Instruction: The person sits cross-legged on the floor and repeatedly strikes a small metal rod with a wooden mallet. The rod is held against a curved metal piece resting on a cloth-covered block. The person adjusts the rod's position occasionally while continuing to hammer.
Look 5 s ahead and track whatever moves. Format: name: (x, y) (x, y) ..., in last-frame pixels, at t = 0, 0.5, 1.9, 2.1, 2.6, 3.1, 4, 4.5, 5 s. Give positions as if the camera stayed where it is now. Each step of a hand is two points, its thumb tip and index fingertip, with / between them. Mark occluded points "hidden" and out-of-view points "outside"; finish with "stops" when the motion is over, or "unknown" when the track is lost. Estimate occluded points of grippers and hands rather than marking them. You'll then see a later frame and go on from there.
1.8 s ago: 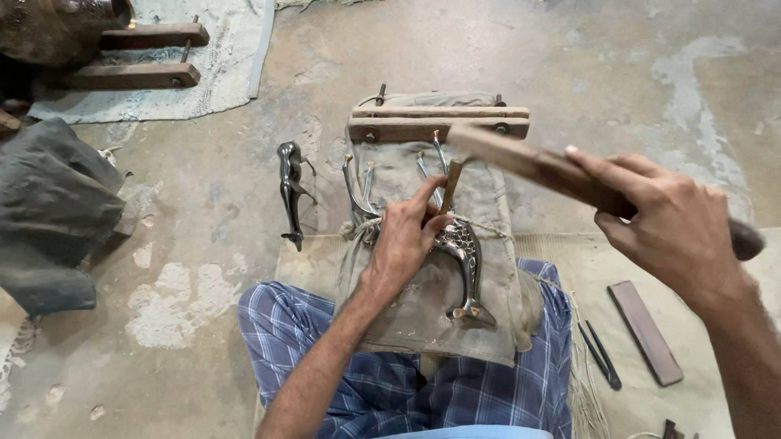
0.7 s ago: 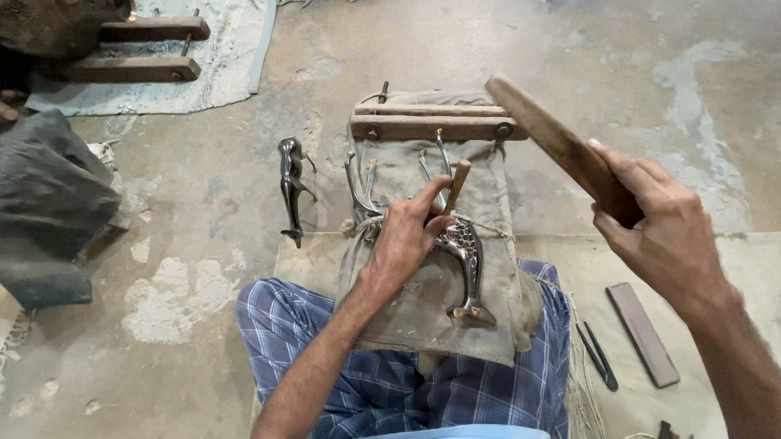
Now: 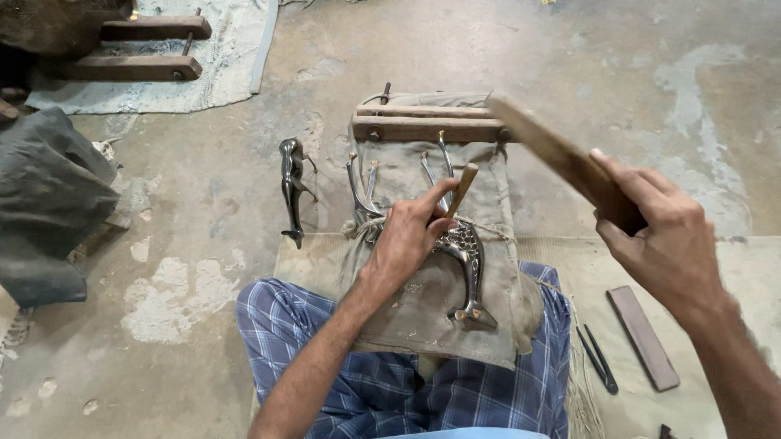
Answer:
long wooden mallet stick: (588, 179) (591, 177) (613, 186) (614, 189) (576, 207) (461, 309) (527, 214) (580, 197) (569, 211)
small metal chisel rod: (460, 195) (462, 195) (455, 189) (455, 187) (411, 178) (347, 189) (410, 200) (453, 213) (449, 212)
patterned metal giraffe figurine: (445, 240) (445, 240) (445, 240) (445, 240) (445, 240) (439, 241) (431, 259) stops
left hand: (454, 222)/(458, 184) (453, 224)/(461, 185) (449, 215)/(455, 173) (452, 215)/(451, 174) (418, 203)/(410, 169) (360, 215)/(344, 178) (421, 231)/(410, 186) (442, 240)/(450, 203) (443, 239)/(446, 200)
right hand: (600, 220)/(600, 154) (597, 225)/(606, 157) (616, 216)/(588, 161) (612, 221)/(586, 164) (574, 251)/(582, 207) (484, 341)/(477, 295) (506, 246)/(508, 197) (520, 257)/(525, 244) (573, 240)/(566, 183)

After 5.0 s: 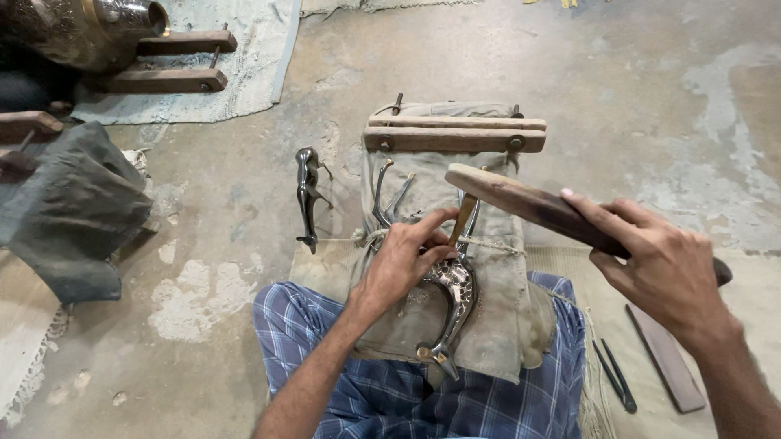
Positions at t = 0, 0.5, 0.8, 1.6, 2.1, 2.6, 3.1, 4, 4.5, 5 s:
long wooden mallet stick: (586, 223) (599, 214) (607, 218) (601, 215) (598, 212) (601, 215) (613, 240) (630, 235) (538, 213) (542, 219)
small metal chisel rod: (460, 223) (456, 216) (456, 218) (459, 217) (462, 219) (464, 219) (466, 221) (424, 232) (418, 248) (417, 250)
left hand: (454, 251)/(458, 211) (454, 247)/(455, 206) (457, 245)/(456, 206) (453, 244)/(457, 203) (455, 245)/(458, 206) (454, 247)/(460, 207) (456, 247)/(462, 208) (437, 254)/(422, 220) (432, 259)/(417, 240) (433, 261)/(415, 242)
right hand: (591, 252)/(582, 194) (597, 242)/(585, 186) (604, 243)/(586, 190) (603, 253)/(591, 189) (602, 260)/(598, 193) (611, 267)/(595, 207) (608, 267)/(601, 208) (529, 288)/(540, 265) (547, 261)/(551, 195) (554, 249)/(521, 196)

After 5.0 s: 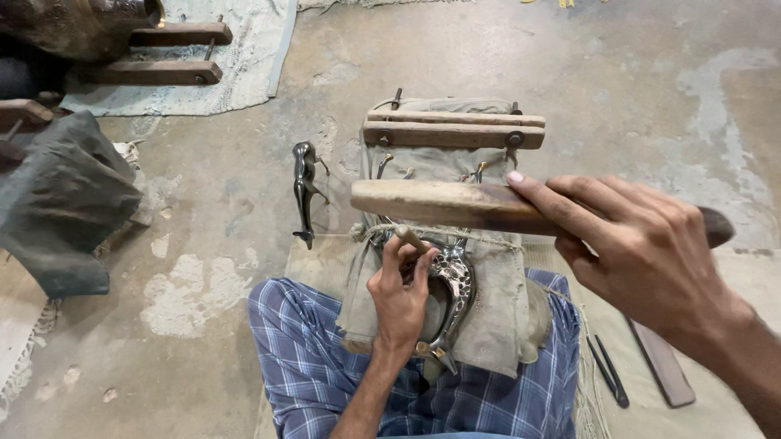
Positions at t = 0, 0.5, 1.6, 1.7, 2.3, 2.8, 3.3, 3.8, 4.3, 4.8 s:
long wooden mallet stick: (539, 211) (568, 209) (556, 203) (584, 213) (560, 201) (584, 210) (546, 204) (584, 212) (577, 196) (561, 174)
left hand: (431, 253)/(413, 235) (432, 253)/(413, 228) (431, 251)/(413, 221) (432, 250)/(409, 220) (434, 251)/(414, 220) (436, 252)/(412, 220) (434, 256)/(418, 237) (433, 252)/(411, 230) (436, 250)/(404, 221) (435, 250)/(400, 219)
right hand: (551, 240)/(520, 187) (569, 238)/(530, 191) (568, 230)/(533, 178) (577, 228)/(531, 195) (567, 224)/(531, 176) (582, 228)/(541, 190) (565, 235)/(532, 183) (586, 229)/(538, 190) (568, 215)/(524, 177) (545, 176)/(487, 156)

